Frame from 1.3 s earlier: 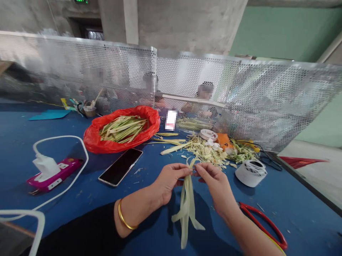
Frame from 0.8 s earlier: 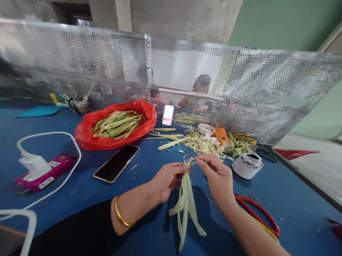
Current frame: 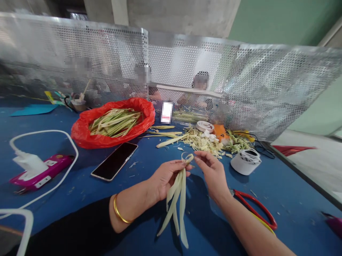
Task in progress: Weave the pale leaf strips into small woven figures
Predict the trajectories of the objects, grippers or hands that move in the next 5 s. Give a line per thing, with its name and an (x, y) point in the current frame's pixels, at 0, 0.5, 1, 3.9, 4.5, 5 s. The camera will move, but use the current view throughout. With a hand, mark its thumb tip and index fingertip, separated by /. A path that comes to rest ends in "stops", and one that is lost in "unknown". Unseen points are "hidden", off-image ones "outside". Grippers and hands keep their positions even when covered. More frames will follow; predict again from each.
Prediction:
bunch of pale leaf strips: (181, 185) (179, 186) (180, 185) (177, 176) (182, 179) (186, 177)
left hand: (189, 162)/(188, 163) (186, 161)/(186, 162) (189, 165)/(188, 162) (179, 154)/(180, 158) (183, 154)/(179, 160) (182, 153)/(182, 154)
right hand: (194, 157)/(194, 155) (196, 158)/(194, 160) (192, 157)/(194, 163) (212, 184)/(207, 179) (181, 174)/(182, 182) (186, 169)/(188, 179)

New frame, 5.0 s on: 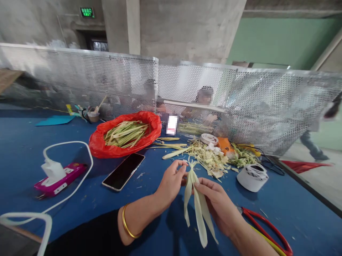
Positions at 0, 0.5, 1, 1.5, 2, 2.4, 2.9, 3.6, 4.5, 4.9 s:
bunch of pale leaf strips: (193, 189) (186, 192) (192, 198) (197, 197) (189, 182) (194, 181) (200, 186) (197, 196) (199, 182) (196, 180)
left hand: (189, 165)/(189, 166) (191, 167)/(197, 179) (197, 174)/(210, 194) (196, 173)/(213, 192) (187, 163)/(193, 162) (188, 163)/(196, 166) (207, 189)/(209, 189) (208, 192)/(217, 203) (192, 168)/(200, 173) (195, 169)/(202, 178)
right hand: (193, 181)/(195, 191) (198, 180)/(195, 186) (225, 158)/(211, 163) (216, 164)/(222, 156) (193, 186)/(195, 193) (209, 172)/(211, 180) (230, 166)/(212, 168) (217, 164)/(206, 159) (203, 174)/(207, 186) (206, 174)/(202, 173)

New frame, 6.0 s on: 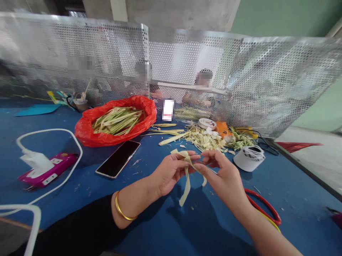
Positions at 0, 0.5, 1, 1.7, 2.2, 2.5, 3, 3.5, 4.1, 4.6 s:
bunch of pale leaf strips: (188, 164) (187, 166) (190, 164) (201, 169) (199, 168) (197, 169) (195, 168) (183, 158) (195, 184) (198, 187)
left hand: (192, 165)/(194, 153) (197, 166)/(197, 159) (194, 162)/(199, 157) (194, 160)/(199, 163) (193, 160)/(196, 163) (199, 170)/(198, 168) (196, 163)/(194, 162) (184, 149)/(187, 150) (204, 185)/(205, 190) (207, 200)/(209, 206)
right hand: (196, 163)/(199, 158) (201, 161)/(204, 172) (205, 156)/(208, 169) (201, 161)/(200, 163) (198, 158)/(199, 163) (196, 159)/(197, 165) (195, 160)/(196, 168) (213, 151)/(213, 151) (193, 162)/(194, 178) (198, 162)/(191, 147)

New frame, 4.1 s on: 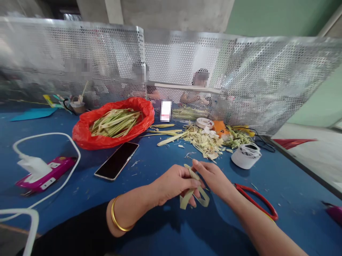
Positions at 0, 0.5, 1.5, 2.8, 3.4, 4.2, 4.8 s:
bunch of pale leaf strips: (193, 183) (196, 186) (176, 167) (190, 167) (191, 166) (192, 166) (184, 160)
left hand: (202, 184)/(203, 189) (205, 198)/(207, 204) (185, 159)/(187, 159) (195, 161)/(195, 167) (195, 164)/(194, 168) (197, 169)/(195, 164) (187, 155)/(186, 153)
right hand: (190, 161)/(192, 177) (195, 162)/(189, 147) (187, 184)/(173, 181) (192, 160)/(192, 165) (193, 158)/(192, 166) (192, 159)/(192, 167) (196, 165)/(187, 160)

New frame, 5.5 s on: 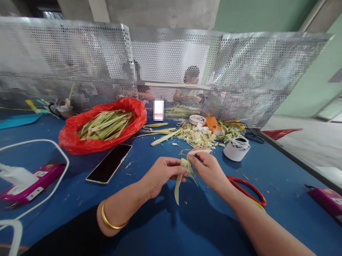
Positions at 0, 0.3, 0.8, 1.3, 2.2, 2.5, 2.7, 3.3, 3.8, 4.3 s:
bunch of pale leaf strips: (186, 167) (185, 168) (184, 168) (184, 169) (184, 176) (186, 178) (187, 176) (186, 178) (186, 175) (178, 163)
left hand: (190, 170)/(190, 170) (188, 171)/(190, 170) (192, 170)/(189, 168) (193, 174)/(188, 170) (184, 170)/(188, 170) (185, 174)/(186, 175) (186, 176)/(188, 176) (185, 177)/(188, 178) (189, 175)/(188, 177) (179, 161)/(178, 161)
right hand: (188, 154)/(190, 166) (190, 158)/(191, 165) (188, 159)/(193, 168) (188, 158)/(193, 169) (186, 165)/(177, 161) (187, 165)/(184, 168) (188, 164)/(186, 168) (186, 166)/(185, 168) (184, 167)/(184, 169) (202, 150)/(198, 149)

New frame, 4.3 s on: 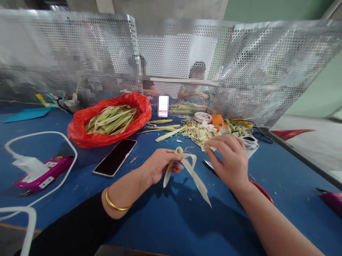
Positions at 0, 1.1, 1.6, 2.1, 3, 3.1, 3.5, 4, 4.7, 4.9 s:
bunch of pale leaf strips: (183, 159) (177, 154) (180, 155) (182, 156) (184, 158) stops
left hand: (184, 157)/(183, 158) (177, 149)/(177, 151) (179, 150)/(179, 149) (180, 155)/(179, 155) (187, 159)/(187, 157) (186, 159)/(188, 157) (184, 160)/(187, 159) (185, 160)/(187, 160) (188, 162)/(188, 159) (189, 164)/(189, 160)
right hand: (209, 147)/(205, 146) (185, 169)/(180, 170) (190, 167)/(190, 169) (207, 162)/(206, 164) (190, 161)/(189, 164) (190, 162)/(188, 165) (194, 159)/(193, 166) (193, 162)/(192, 168) (189, 159)/(192, 164) (190, 160)/(192, 166)

